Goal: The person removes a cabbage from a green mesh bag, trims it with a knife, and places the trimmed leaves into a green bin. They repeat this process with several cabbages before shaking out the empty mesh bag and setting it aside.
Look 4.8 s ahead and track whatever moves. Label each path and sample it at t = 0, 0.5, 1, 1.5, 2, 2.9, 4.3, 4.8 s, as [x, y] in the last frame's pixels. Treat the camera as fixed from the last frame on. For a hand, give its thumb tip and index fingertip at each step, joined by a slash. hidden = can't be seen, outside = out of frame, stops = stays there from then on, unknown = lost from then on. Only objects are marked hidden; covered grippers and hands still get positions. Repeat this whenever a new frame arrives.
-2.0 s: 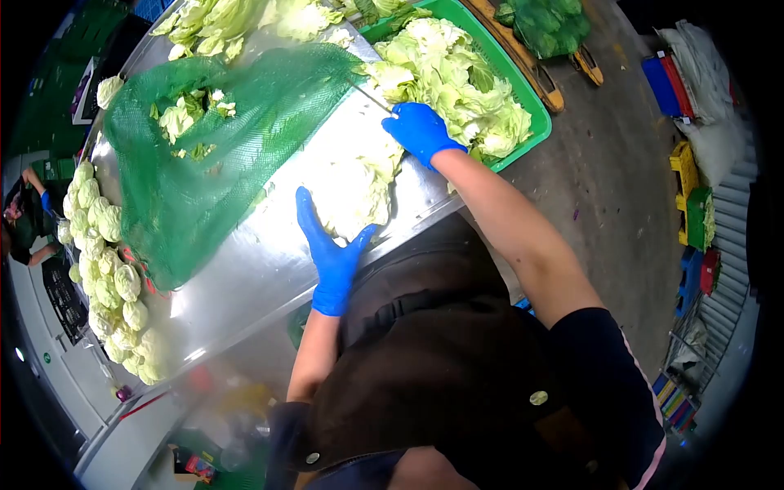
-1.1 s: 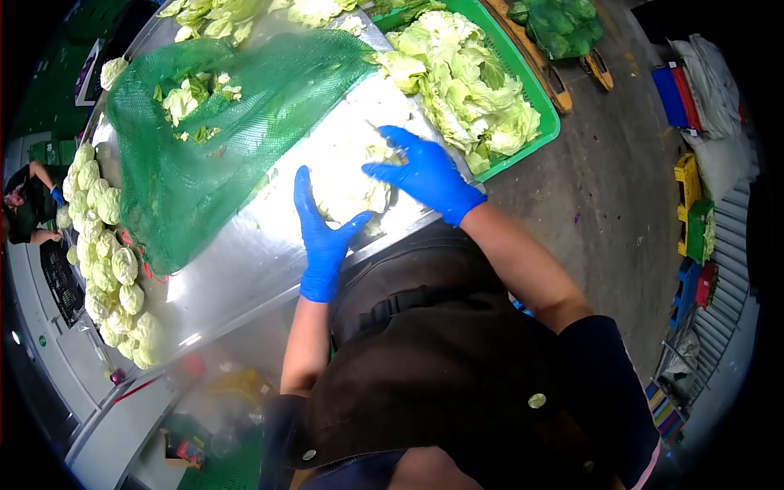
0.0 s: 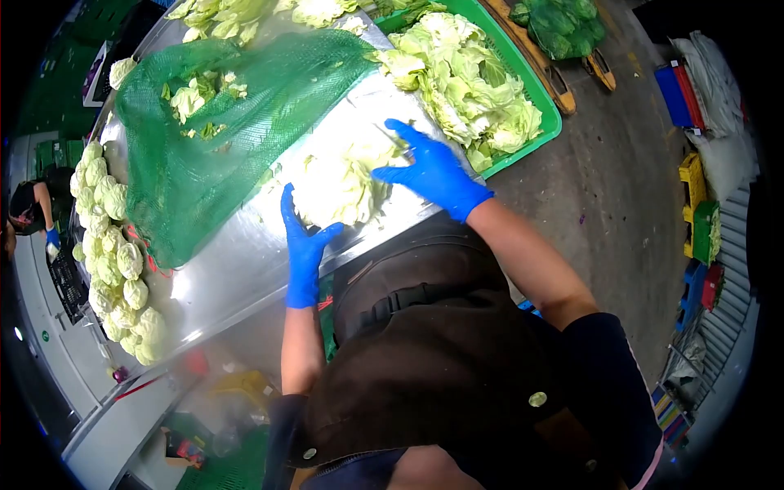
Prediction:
pale green cabbage head: [328, 191] [320, 193] [317, 194] [314, 198] [308, 192] [327, 168] [330, 190] [333, 195]
trimming knife: [392, 135] [386, 134] [330, 144] [287, 177] [304, 159] [336, 127] hidden [355, 133]
bunch of trimmed cabbage leaves: [374, 159] [374, 159] [374, 159] [374, 159] [374, 159] [386, 92] [383, 106] [384, 98]
left hand: [341, 222]/[292, 185] [329, 194]/[281, 191] [314, 189]/[291, 182] [289, 186]/[299, 178] [274, 191]/[294, 179] [361, 184]/[287, 157] [351, 210]/[288, 178] [349, 219]/[305, 172]
right hand: [382, 174]/[394, 130] [390, 149]/[398, 152] [359, 177]/[354, 160] [333, 197]/[314, 173] [338, 187]/[343, 148] [344, 164]/[355, 113] [355, 161]/[365, 155] [374, 156]/[376, 114]

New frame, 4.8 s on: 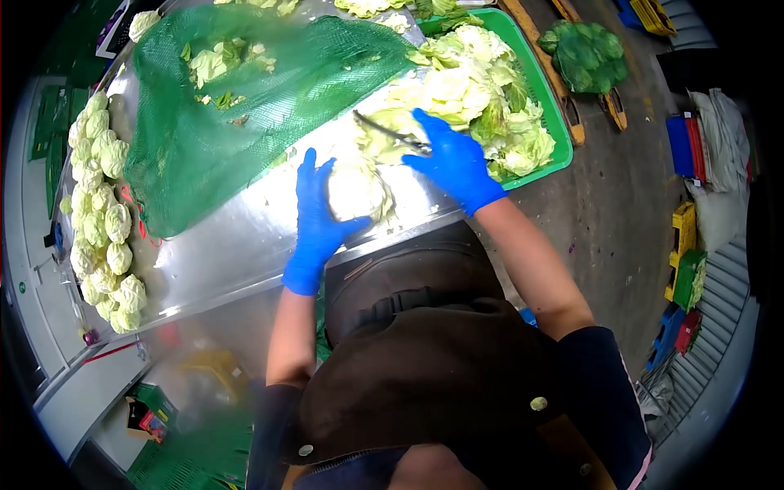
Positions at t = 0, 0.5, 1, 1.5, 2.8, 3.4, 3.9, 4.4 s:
pale green cabbage head: [355, 191] [349, 198] [326, 198] [336, 200] [374, 247] [391, 246] [406, 239] [399, 229]
trimming knife: [390, 132] [314, 167] [359, 123] [340, 156] [420, 124] [379, 171] [408, 180] [430, 160]
left hand: [367, 218]/[331, 162] [375, 220]/[314, 177] [340, 212]/[290, 175] [331, 212]/[307, 173] [356, 277]/[360, 199] [378, 276]/[375, 193] [389, 268]/[392, 187] [382, 253]/[390, 182]
right hand: [405, 160]/[414, 118] [351, 175]/[357, 168] [374, 146]/[381, 138] [375, 173]/[377, 153] [411, 144]/[406, 129] [408, 226]/[384, 194] [411, 227]/[402, 200] [430, 192]/[417, 175]

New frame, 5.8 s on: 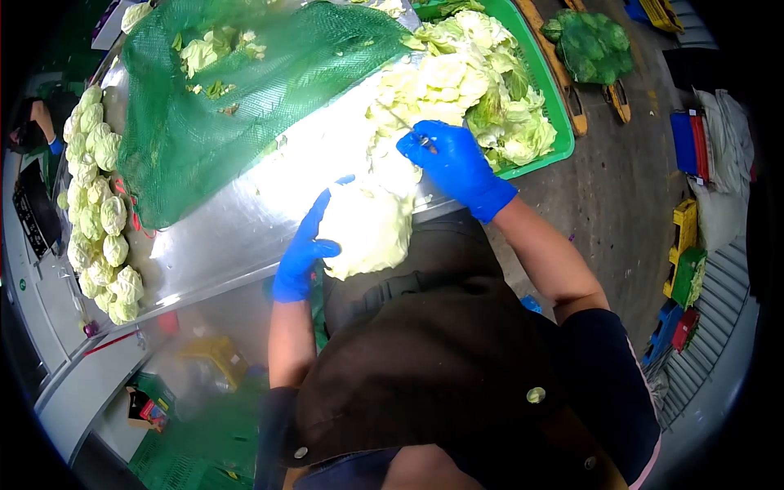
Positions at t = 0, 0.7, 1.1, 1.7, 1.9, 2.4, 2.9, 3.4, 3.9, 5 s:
pale green cabbage head: [365, 228] [288, 203] [220, 225] [84, 227] [68, 225] [68, 206] hidden hidden hidden hidden
trimming knife: [407, 126] [318, 167] [302, 153] [284, 136] [289, 135] [285, 142] [292, 150] [277, 144] [184, 38] hidden
green mesh bag: [228, 100] [228, 100] [228, 100] [228, 100] [228, 100] [228, 100] [228, 100] [228, 100] [228, 100] outside
bunch of trimmed cabbage leaves: [423, 92] [423, 92] [397, 116] [390, 110] stops
left hand: [338, 245]/[346, 185] [248, 217]/[272, 181] [188, 246]/[198, 204] [78, 252]/[77, 229] [71, 252]/[73, 229] [70, 243]/[77, 235] [84, 191]/[84, 206] [97, 153]/[89, 164] [84, 104]/[90, 95] unknown
right hand: [396, 161]/[401, 146] [308, 194]/[300, 145] [322, 147]/[310, 109] [281, 152]/[280, 146] [286, 153]/[286, 146] [288, 157]/[282, 141] [299, 168]/[292, 152] [284, 160]/[280, 144] [179, 89]/[181, 67] unknown

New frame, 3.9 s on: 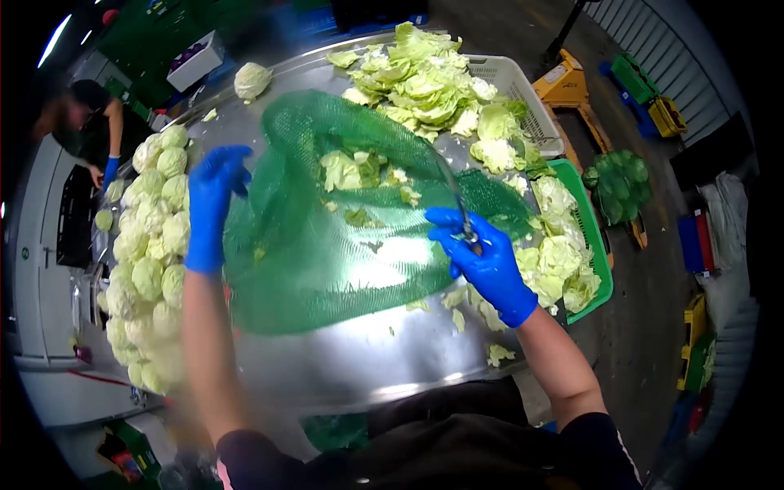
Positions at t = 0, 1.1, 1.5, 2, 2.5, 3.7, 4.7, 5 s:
green mesh bag: [349, 220] [469, 160] [598, 214] [592, 198] [578, 171] [555, 237] [405, 180] [246, 318]
left hand: [237, 161]/[242, 155] [540, 351]/[561, 187] [380, 201]/[353, 159] [391, 46]/[390, 35] outside [459, 171]/[459, 163] [204, 195]/[199, 181] [247, 324]/[235, 318]
right hand: [446, 247]/[439, 221] [690, 227]/[691, 159] unknown

